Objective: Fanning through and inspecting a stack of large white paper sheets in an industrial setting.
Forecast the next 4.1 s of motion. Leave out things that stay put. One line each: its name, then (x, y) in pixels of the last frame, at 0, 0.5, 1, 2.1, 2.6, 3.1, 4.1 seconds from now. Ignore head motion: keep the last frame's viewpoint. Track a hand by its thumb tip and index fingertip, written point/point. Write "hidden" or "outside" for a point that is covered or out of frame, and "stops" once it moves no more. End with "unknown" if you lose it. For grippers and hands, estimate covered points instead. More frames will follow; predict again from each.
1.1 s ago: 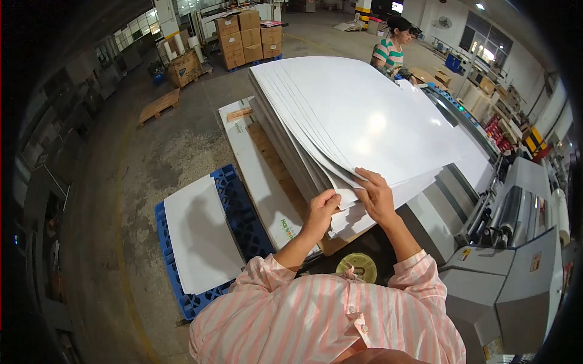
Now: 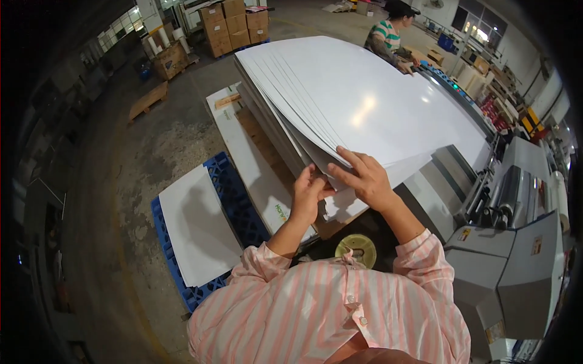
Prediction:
bunch of large white paper sheets: (337, 102) (339, 103) (338, 102) (337, 102) (336, 100) (355, 91) (338, 103)
left hand: (323, 176)/(322, 164) (326, 171)/(321, 162) (328, 170)/(315, 160) (327, 171)/(331, 167) (333, 180)/(333, 191) (338, 183)/(338, 190) (331, 182)/(327, 169)
right hand: (352, 175)/(336, 165) (349, 180)/(355, 174) (357, 174)/(354, 165) (357, 176)/(345, 167) (355, 175)/(354, 166) (369, 151)/(370, 149) (353, 176)/(348, 166)

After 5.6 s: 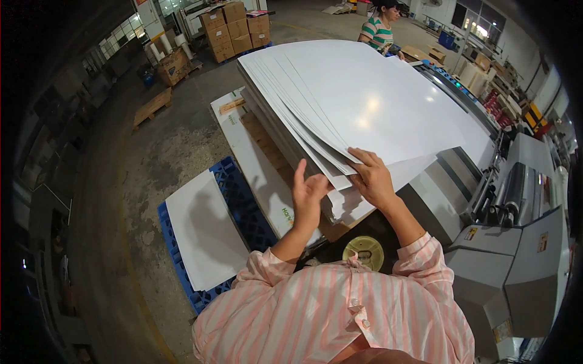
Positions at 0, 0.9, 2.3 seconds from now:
left hand: (322, 179)/(304, 162) (318, 171)/(320, 164) (331, 185)/(331, 193)
right hand: (357, 174)/(348, 157) (351, 176)/(352, 169) (347, 179)/(343, 170)

